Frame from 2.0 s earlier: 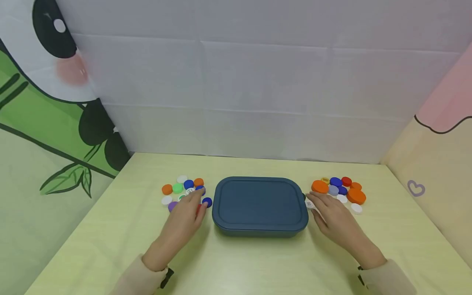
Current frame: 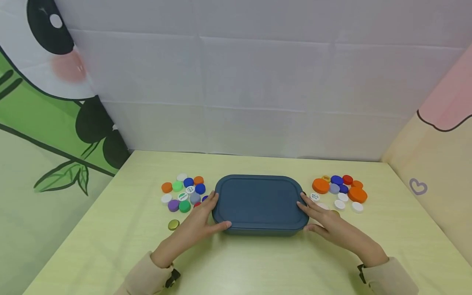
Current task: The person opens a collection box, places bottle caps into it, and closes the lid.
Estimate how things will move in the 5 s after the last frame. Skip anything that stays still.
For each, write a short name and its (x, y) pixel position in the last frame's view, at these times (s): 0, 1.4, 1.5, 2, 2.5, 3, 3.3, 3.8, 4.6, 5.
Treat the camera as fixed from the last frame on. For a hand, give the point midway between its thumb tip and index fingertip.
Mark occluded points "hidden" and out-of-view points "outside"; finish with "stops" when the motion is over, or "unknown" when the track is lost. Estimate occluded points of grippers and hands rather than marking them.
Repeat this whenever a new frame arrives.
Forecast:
dark blue box lid: (260, 201) (262, 190) (261, 189) (260, 176) (258, 165) (257, 155) (259, 154) (258, 153) (256, 161) (253, 164)
left hand: (218, 207) (219, 197) (216, 194) (212, 174) (210, 160) (212, 148) (213, 144) (215, 147) (212, 158) (211, 167)
right hand: (293, 215) (297, 201) (297, 199) (295, 183) (292, 170) (291, 158) (292, 154) (288, 151) (284, 158) (278, 162)

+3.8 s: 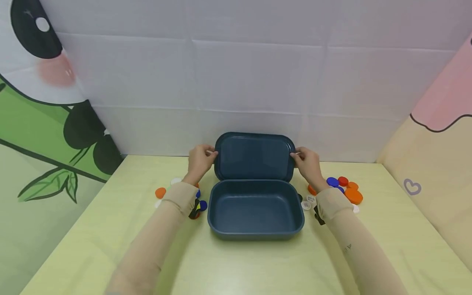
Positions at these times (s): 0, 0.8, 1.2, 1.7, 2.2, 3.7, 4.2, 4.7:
dark blue box lid: (254, 157) (252, 164) (249, 167) (248, 171) stops
black bottle cap: (299, 198) (299, 198) (299, 198) (299, 198) (299, 198) (300, 193) (295, 179) (277, 200)
left hand: (211, 151) (208, 161) (207, 170) (209, 173) (212, 170) (207, 190) stops
right hand: (285, 154) (281, 160) (274, 165) (269, 168) (274, 165) (289, 194) (285, 180) (268, 202)

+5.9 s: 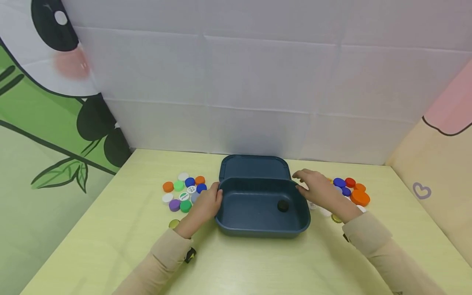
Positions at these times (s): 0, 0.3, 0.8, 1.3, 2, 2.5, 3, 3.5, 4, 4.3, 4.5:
white printed bottle cap: (312, 205) (312, 205) (312, 203) (314, 196) (289, 197) (285, 216) (286, 219) stops
right hand: (288, 183) (300, 190) (301, 203) (303, 197) (281, 198) (277, 216) (277, 217) (289, 190) (307, 192) (307, 198) (307, 199)

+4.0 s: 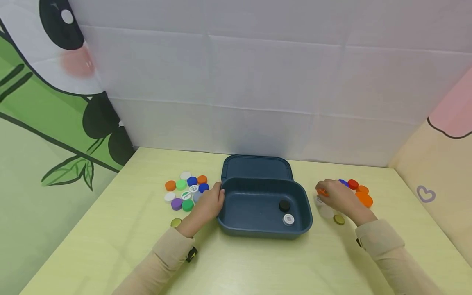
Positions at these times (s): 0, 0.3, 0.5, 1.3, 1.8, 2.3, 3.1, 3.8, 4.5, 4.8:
white printed bottle cap: (319, 200) (319, 198) (320, 199) (309, 191) (283, 206) (274, 218) stops
translucent white bottle cap: (326, 212) (326, 212) (326, 212) (326, 212) (326, 212) (326, 212) (326, 212) (326, 212) (324, 209) (319, 197)
right hand: (309, 194) (309, 199) (309, 200) (298, 193) (275, 207) (266, 218) (277, 202) (309, 209) (313, 209) (309, 196)

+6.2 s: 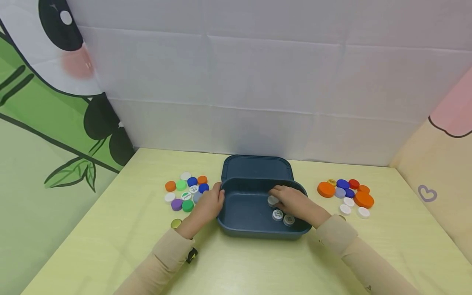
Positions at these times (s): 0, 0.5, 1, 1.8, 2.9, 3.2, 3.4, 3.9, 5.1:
gold metal bottle cap: (341, 217) (341, 217) (341, 217) (339, 216) (319, 195) (300, 199) (292, 206) (288, 213) (288, 214)
right hand: (265, 200) (271, 197) (311, 199) (328, 220) (309, 200) (290, 202) (283, 208) (279, 214) (313, 193)

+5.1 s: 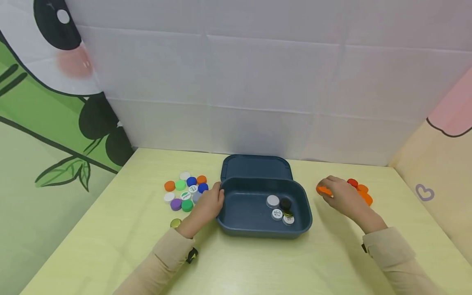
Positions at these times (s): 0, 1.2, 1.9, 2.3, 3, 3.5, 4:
plain white bottle cap: hidden (344, 207) (338, 197) (317, 188) (282, 203) (278, 206) (279, 206)
right hand: (314, 192) (334, 209) (326, 198) (307, 189) (274, 204) (270, 208) (277, 195)

